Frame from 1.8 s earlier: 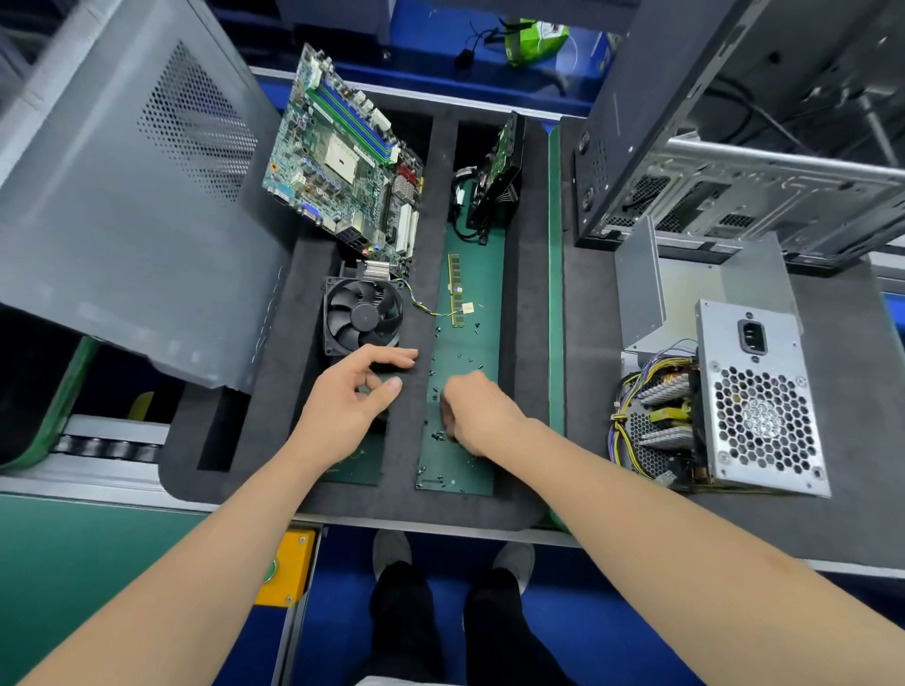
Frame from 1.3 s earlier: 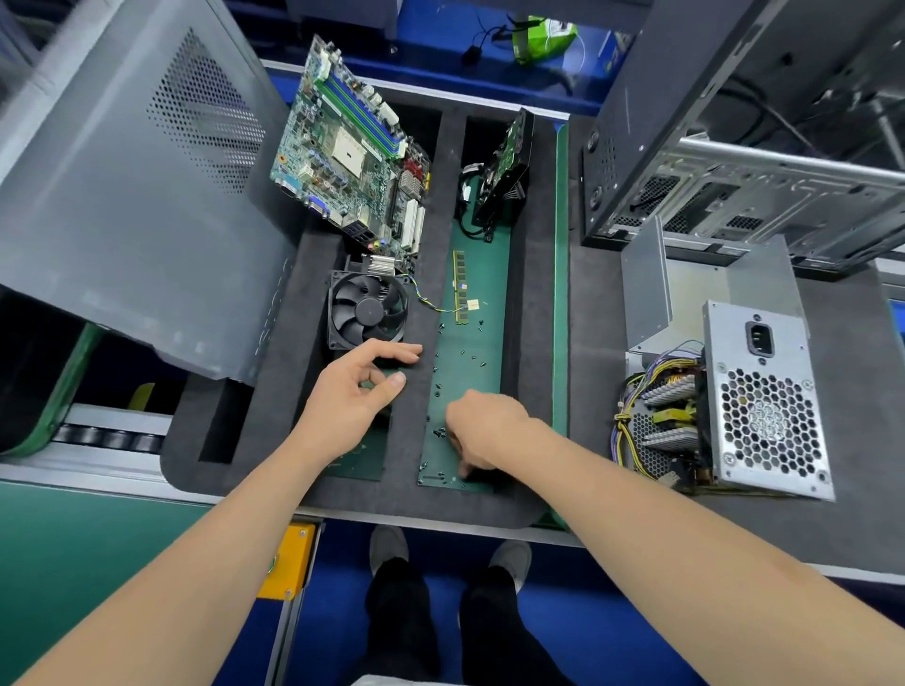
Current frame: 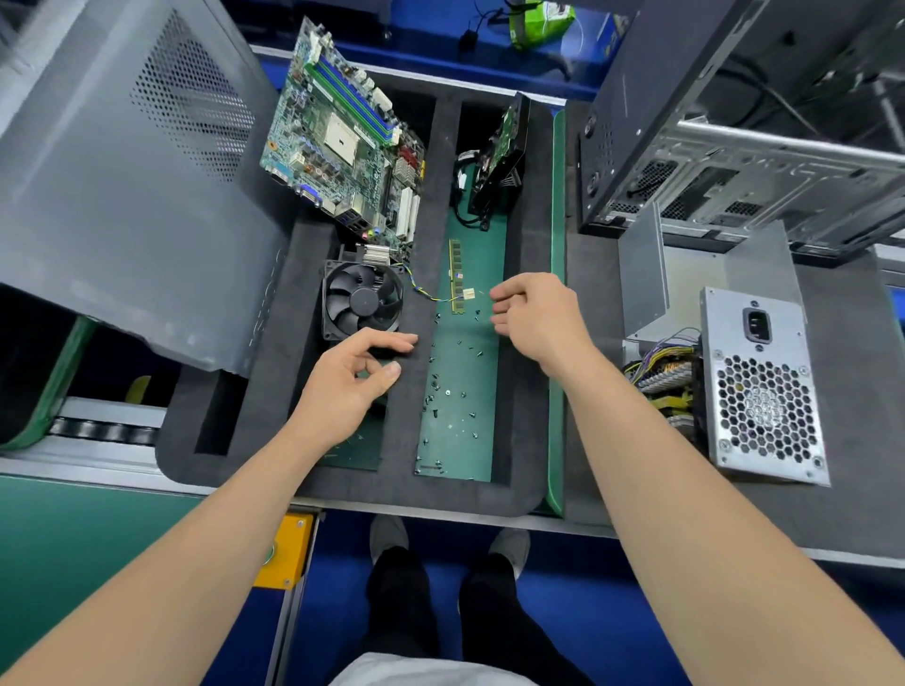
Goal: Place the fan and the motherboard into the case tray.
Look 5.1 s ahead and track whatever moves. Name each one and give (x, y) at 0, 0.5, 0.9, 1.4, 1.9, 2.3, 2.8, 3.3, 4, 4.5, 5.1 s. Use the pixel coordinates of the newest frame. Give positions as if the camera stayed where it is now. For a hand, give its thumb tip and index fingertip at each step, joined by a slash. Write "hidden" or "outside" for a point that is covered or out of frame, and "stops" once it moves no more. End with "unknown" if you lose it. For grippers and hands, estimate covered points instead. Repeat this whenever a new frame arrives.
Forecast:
silver power supply unit: (745, 389) (745, 389) (745, 389) (745, 389) (745, 389) (745, 389) (745, 389) (745, 389) (745, 389) (730, 421) (729, 421)
yellow and black screwdriver: hidden hidden hidden hidden hidden (809, 451) outside outside outside outside outside
small screw: hidden hidden hidden (463, 285) (547, 235) (637, 261) (755, 296) (880, 332) (841, 318) (852, 389) (816, 463)
left hand: (394, 368)/(407, 353) (395, 367)/(406, 353) (393, 368)/(406, 353) (443, 312)/(455, 287) (531, 230)/(537, 234) (738, 309)/(733, 332) (860, 332)/(848, 349) (864, 331)/(880, 331) (820, 315)/(847, 326) (763, 362)/(860, 396) (721, 415)/(836, 462)
right hand: (518, 307)/(490, 302) (460, 393)/(450, 392) (449, 406)/(451, 404) (474, 285)/(472, 292) (623, 246)/(618, 257) (804, 395)/(834, 407) outside outside outside outside outside

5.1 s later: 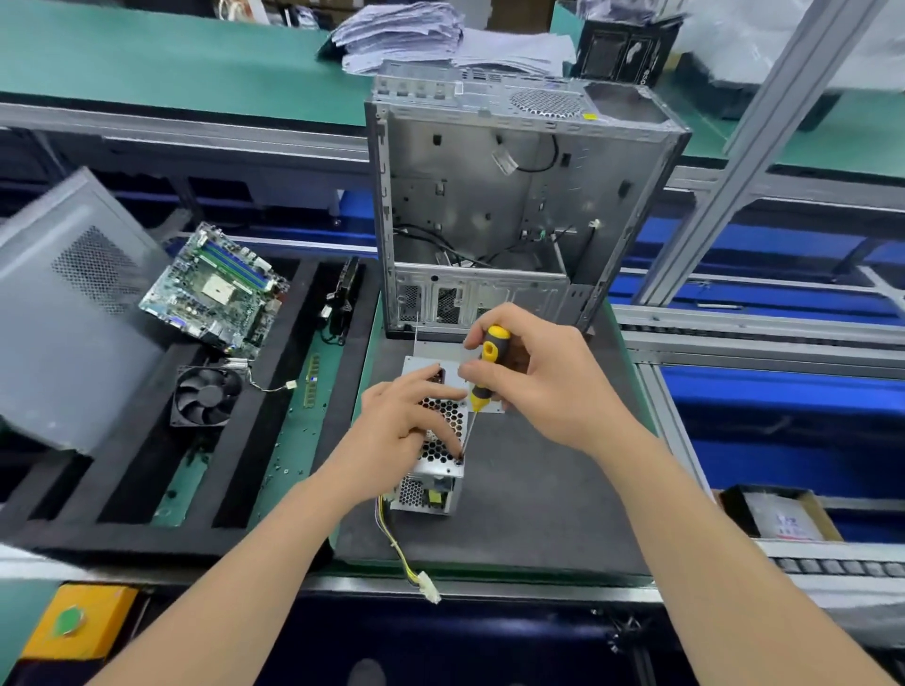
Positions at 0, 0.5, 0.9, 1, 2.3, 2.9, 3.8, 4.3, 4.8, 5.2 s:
yellow and black screwdriver: (484, 385) (477, 402) (458, 410) (457, 407) (458, 401) (474, 423) (454, 415) (452, 410) (457, 401) (452, 409)
left hand: (401, 433)/(459, 452) (449, 442)/(427, 386) (455, 459)/(406, 370) (455, 460)/(405, 370) (451, 467)/(408, 377) (454, 465)/(407, 380) (454, 462)/(403, 379) (454, 462)/(406, 381) (454, 464)/(409, 384) (454, 461)/(413, 390)
right hand: (464, 366)/(474, 349) (454, 412)/(455, 393) (423, 414)/(452, 391) (446, 422)/(450, 402) (428, 390)/(461, 375) (436, 381)/(461, 373) (457, 412)/(423, 388) (439, 397)/(402, 357) (437, 392)/(441, 351) (444, 402)/(435, 375)

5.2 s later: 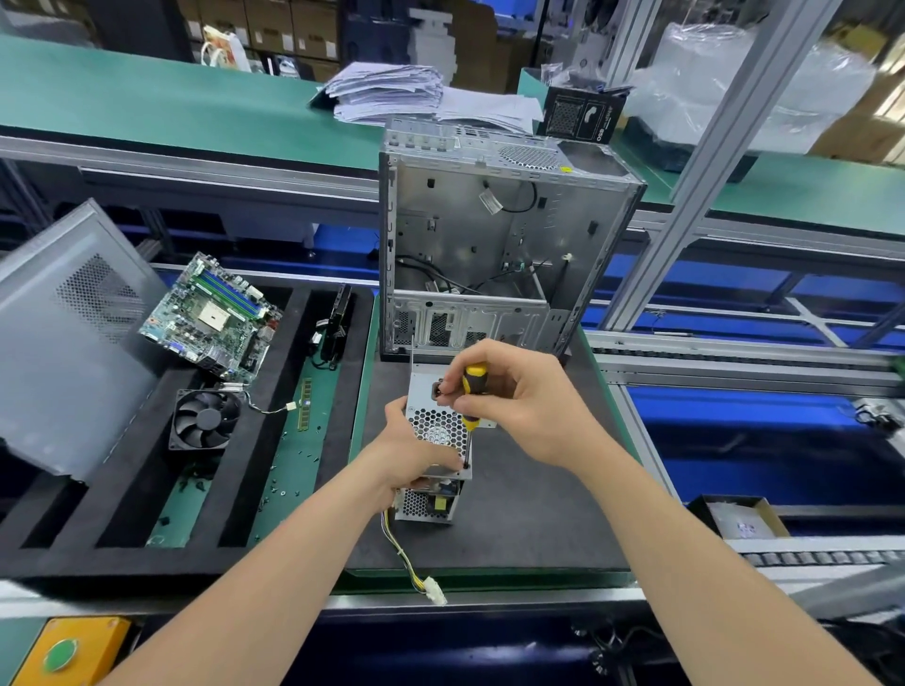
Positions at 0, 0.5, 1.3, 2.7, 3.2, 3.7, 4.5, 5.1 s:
yellow and black screwdriver: (472, 407) (473, 411) (472, 408) (476, 416) (481, 406) (467, 414) (499, 361) (460, 376)
left hand: (460, 465)/(417, 404) (460, 467)/(419, 406) (461, 467)/(418, 405) (461, 469)/(419, 408) (459, 470)/(421, 408) (462, 468)/(422, 402) (382, 489)/(388, 475) (381, 464)/(386, 467)
right hand: (460, 406)/(453, 381) (475, 406)/(443, 385) (461, 399)/(456, 378) (469, 423)/(452, 410) (460, 399)/(471, 383) (466, 407)/(438, 392) (485, 331)/(470, 303) (433, 399)/(438, 369)

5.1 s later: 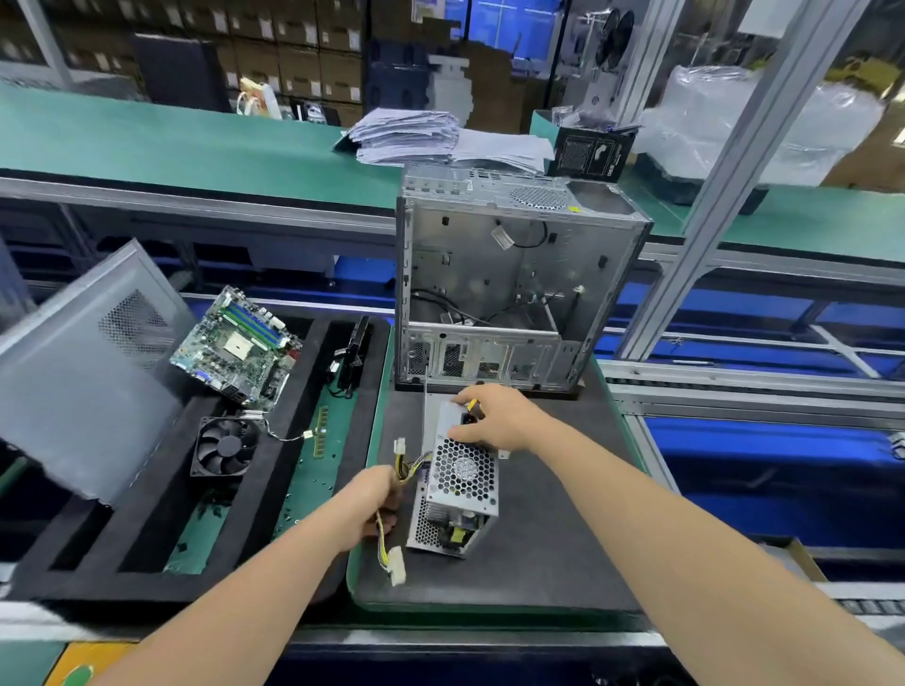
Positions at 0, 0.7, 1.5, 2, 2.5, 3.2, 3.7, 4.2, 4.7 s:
silver power supply unit: (458, 484) (520, 520) (497, 519) (495, 522) (492, 524) (491, 524) (492, 530) (492, 522) (488, 517)
yellow and black screwdriver: (472, 407) (615, 513) (574, 437) (572, 431) (587, 464) (604, 467) (570, 450) stops
left hand: (393, 494)/(398, 497) (499, 415)/(498, 426) (553, 410)/(538, 400) (525, 440)/(524, 435) (515, 454)/(518, 456) (512, 455)/(538, 453) (552, 473)/(519, 464) (517, 434)/(500, 450) (448, 441)/(444, 463)
right hand: (445, 430)/(451, 400) (574, 547)/(610, 521) (536, 432)/(541, 434) (544, 430)/(564, 449) (541, 430)/(547, 441) (556, 440)/(559, 447) (517, 428)/(520, 421) (555, 401)/(548, 423) (571, 452)/(573, 450)

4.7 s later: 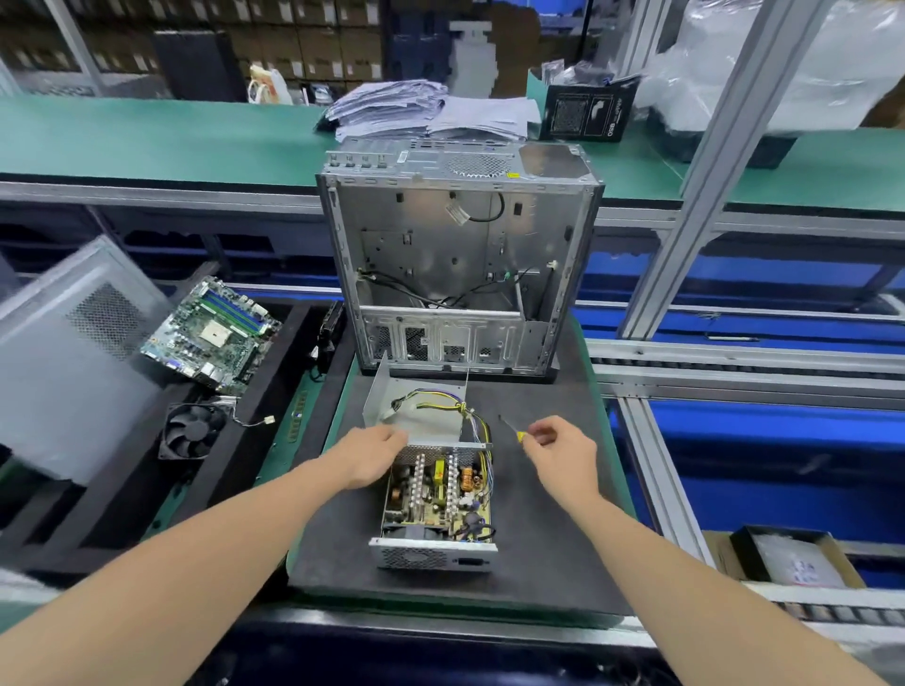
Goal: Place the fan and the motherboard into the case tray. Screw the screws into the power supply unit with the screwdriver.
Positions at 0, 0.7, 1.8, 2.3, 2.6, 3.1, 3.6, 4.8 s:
silver power supply unit: (436, 506) (438, 474) stops
yellow and black screwdriver: (522, 437) (501, 481) hidden hidden hidden hidden hidden hidden
black cooling fan: (192, 431) (192, 431) (192, 431) (192, 431) (192, 431) (192, 431) (192, 431) (222, 370)
left hand: (392, 428)/(392, 450) (267, 459)/(279, 470) (214, 444)/(230, 434) (214, 442)/(230, 435) (214, 442)/(230, 435) (216, 444)/(231, 434) (203, 443)/(206, 427) (178, 336)/(189, 343)
right hand: (526, 440)/(529, 438) (469, 384)/(478, 368) (239, 500)/(254, 494) (217, 554)/(245, 530) (243, 548)/(254, 520) (259, 494)/(262, 481) (260, 452)/(268, 431) (204, 403)/(239, 352)

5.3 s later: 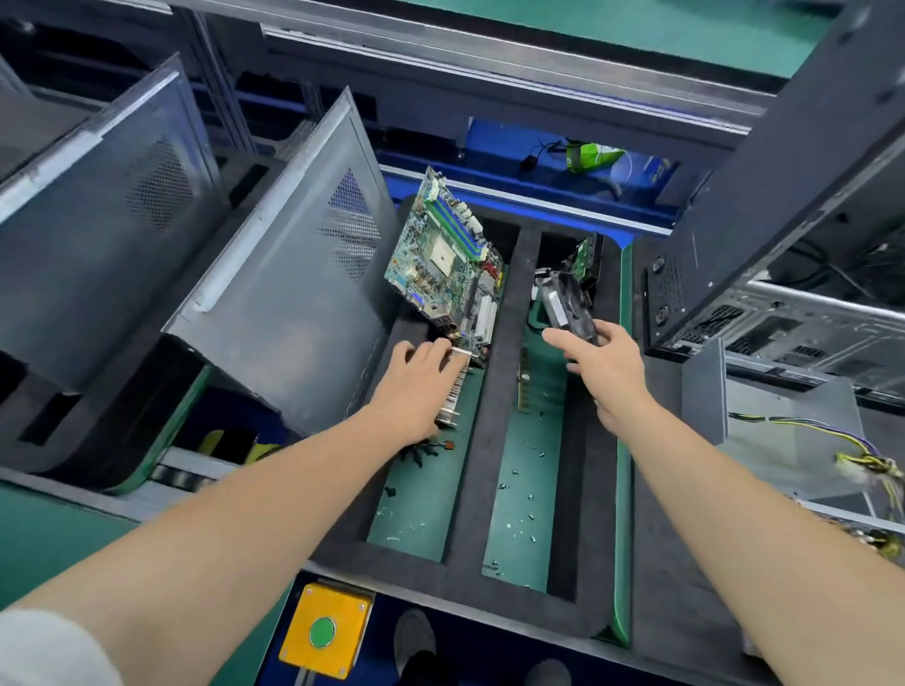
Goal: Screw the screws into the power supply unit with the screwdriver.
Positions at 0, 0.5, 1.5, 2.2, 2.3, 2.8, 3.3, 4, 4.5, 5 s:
black cooling fan: (567, 307) (547, 303) (485, 354) (458, 368) (459, 367) (445, 366) (433, 358) (434, 353) (436, 351) (441, 352)
finned metal heatsink: (450, 389) (438, 468) (443, 415) (443, 415) (443, 415) hidden hidden hidden hidden hidden
left hand: (432, 434)/(456, 359) (430, 497)/(445, 435) (437, 340)/(452, 327) (420, 368)/(432, 339) (418, 371)/(434, 340) (519, 395)/(524, 371) (479, 383)/(509, 377) (487, 388)/(507, 383) (478, 388)/(490, 396) (503, 403)/(489, 399)
right hand: (544, 331)/(585, 320) (531, 326)/(556, 319) (475, 398)/(508, 343) (508, 399)/(524, 342) (546, 387)/(543, 358) (578, 396)/(555, 389) (559, 407)/(553, 399) (548, 404)/(543, 403) (538, 430)/(536, 417) (533, 425)/(539, 421)

